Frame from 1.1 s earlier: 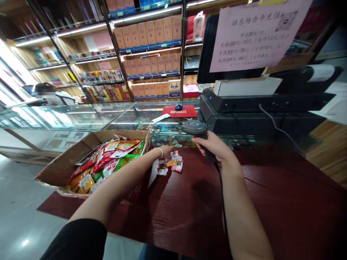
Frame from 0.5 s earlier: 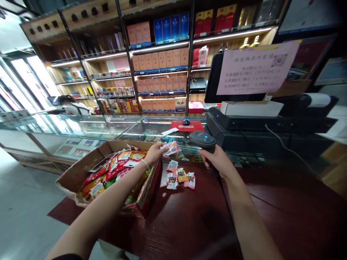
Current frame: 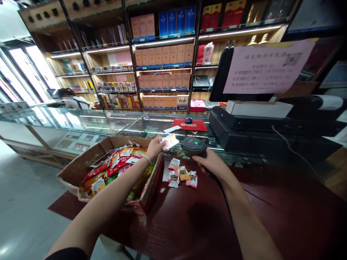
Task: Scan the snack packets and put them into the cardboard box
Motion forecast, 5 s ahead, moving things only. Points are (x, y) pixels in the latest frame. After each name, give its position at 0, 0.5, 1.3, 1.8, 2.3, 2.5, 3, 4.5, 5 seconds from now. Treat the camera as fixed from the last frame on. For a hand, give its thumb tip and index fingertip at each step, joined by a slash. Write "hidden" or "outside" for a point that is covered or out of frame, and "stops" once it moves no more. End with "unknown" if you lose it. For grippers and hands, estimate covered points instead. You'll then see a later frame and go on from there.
black handheld barcode scanner: (195, 146) (185, 148) (203, 148) (214, 146) (215, 147) (209, 153) (200, 160) (182, 147) (201, 144)
small orange-pink snack packet: (170, 142) (139, 138) hidden hidden hidden hidden hidden hidden hidden
small pink and white snack packet: (192, 179) (192, 179) (192, 179) (195, 178) (192, 168) (185, 162) (182, 159) hidden hidden
left hand: (170, 142)/(168, 141) (138, 137)/(135, 135) (185, 168)/(189, 162) (203, 192)/(195, 176) (187, 166)/(190, 168) (179, 163)/(183, 162) (184, 166)/(182, 162) (128, 160)/(132, 154) (188, 171)/(191, 164)
right hand: (192, 157)/(195, 156) (178, 158)/(185, 159) (200, 160)/(207, 162) (211, 157)/(218, 161) (212, 158)/(217, 160) (208, 165)/(212, 164) (203, 172)/(201, 168) (176, 158)/(182, 161) (195, 154)/(198, 154)

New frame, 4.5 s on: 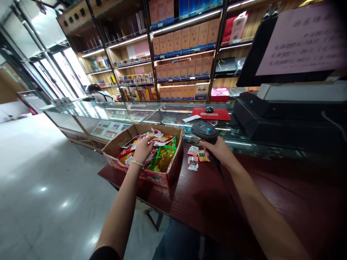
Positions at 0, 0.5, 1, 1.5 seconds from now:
black handheld barcode scanner: (205, 131) (226, 129) (240, 126) (225, 137)
small yellow snack packet: (203, 155) (203, 155) (208, 155) (203, 147)
left hand: (154, 143)/(156, 138) (210, 154)/(214, 148) (215, 162)/(214, 158) (195, 145)/(200, 147)
right hand: (199, 141)/(205, 145) (219, 138)/(222, 139) (232, 135)/(234, 136) (223, 146)/(229, 147)

